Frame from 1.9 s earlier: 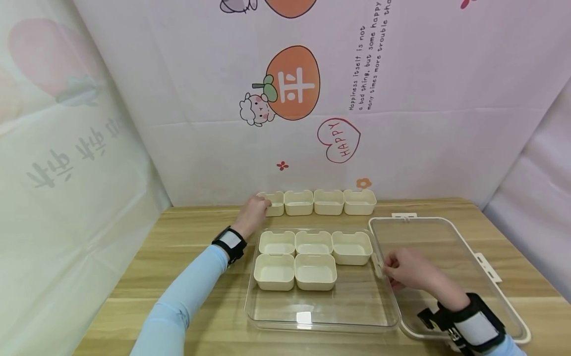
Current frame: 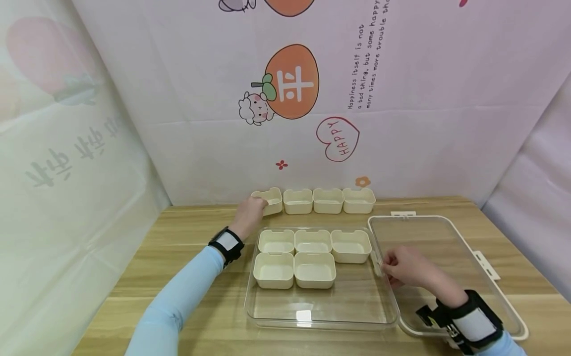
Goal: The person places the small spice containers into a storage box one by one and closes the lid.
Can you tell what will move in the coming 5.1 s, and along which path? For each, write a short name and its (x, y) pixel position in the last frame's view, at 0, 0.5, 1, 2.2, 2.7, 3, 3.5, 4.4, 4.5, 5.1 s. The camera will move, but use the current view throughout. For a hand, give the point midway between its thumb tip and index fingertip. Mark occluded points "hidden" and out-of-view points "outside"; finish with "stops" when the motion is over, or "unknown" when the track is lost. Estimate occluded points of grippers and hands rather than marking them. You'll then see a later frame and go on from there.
small cream spice container: (268, 201) (268, 201) (271, 202) (288, 212) (297, 216) (306, 220) (321, 228) (347, 242) (349, 243) (359, 253)
left hand: (269, 208) (268, 208) (269, 209) (284, 221) (294, 226) (302, 229) (313, 237) (336, 251) (337, 254) (349, 264)

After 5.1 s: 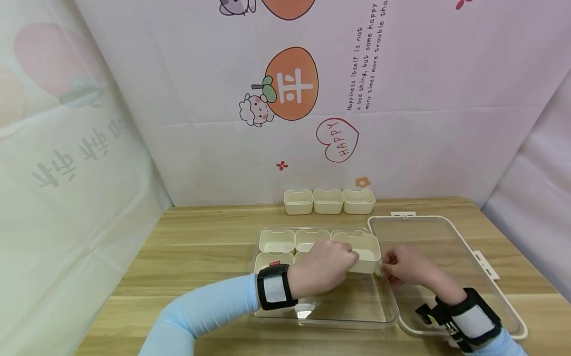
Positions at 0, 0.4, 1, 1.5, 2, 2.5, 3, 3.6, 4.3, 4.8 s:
small cream spice container: (358, 252) (362, 258) (364, 265) (364, 268) (365, 269) (363, 268) (362, 268) (361, 268) (356, 271) (356, 271)
left hand: (349, 263) (352, 267) (355, 275) (355, 281) (360, 284) (358, 284) (356, 284) (356, 285) (341, 258) (315, 222)

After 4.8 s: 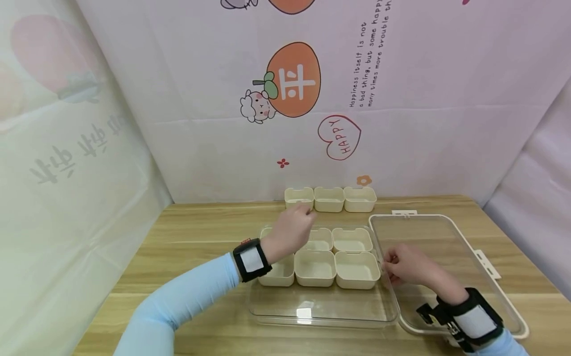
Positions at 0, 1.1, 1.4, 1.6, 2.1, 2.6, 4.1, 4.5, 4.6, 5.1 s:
small cream spice container: (299, 198) (299, 198) (299, 198) (299, 198) (303, 199) (303, 199) (305, 200) (304, 202) (304, 202) (305, 210)
left hand: (316, 220) (305, 198) (304, 197) (303, 198) (302, 197) (302, 196) (300, 201) (297, 204) (297, 206) (297, 216)

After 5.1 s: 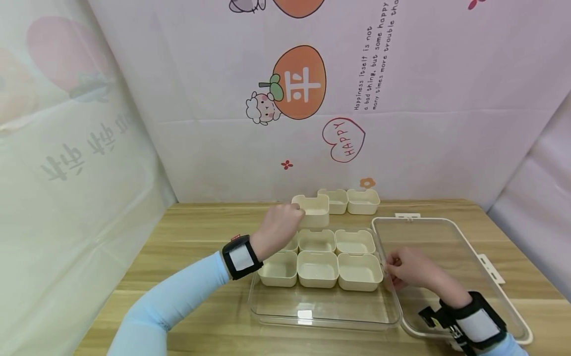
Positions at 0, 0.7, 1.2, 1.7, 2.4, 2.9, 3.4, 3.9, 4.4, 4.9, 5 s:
small cream spice container: (311, 211) (305, 223) (298, 234) (294, 247) (288, 268) (286, 280) (284, 288) (281, 292) stops
left hand: (301, 217) (292, 231) (286, 243) (282, 257) (276, 276) (273, 288) (271, 296) (269, 300) (268, 303) stops

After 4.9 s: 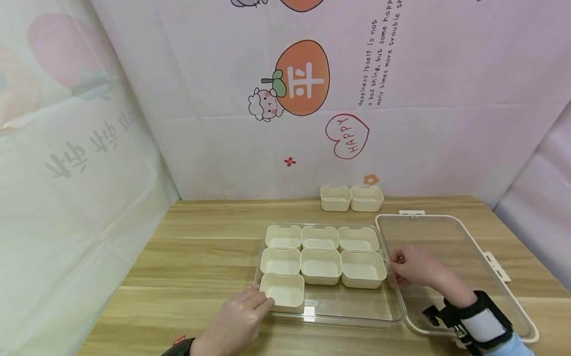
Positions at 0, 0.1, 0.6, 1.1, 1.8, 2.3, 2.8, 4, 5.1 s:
left hand: (270, 304) (270, 303) (271, 303) (270, 305) (269, 307) (270, 307) (266, 306) (303, 250) (323, 211)

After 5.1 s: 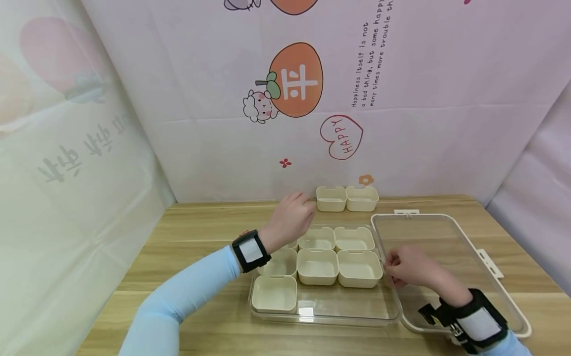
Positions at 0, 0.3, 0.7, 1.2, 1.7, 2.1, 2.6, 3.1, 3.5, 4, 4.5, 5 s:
left hand: (319, 211) (322, 202) (325, 197) (329, 199) (328, 196) (330, 196) (331, 196) (333, 195) (334, 197) (334, 194) (333, 193) (324, 194)

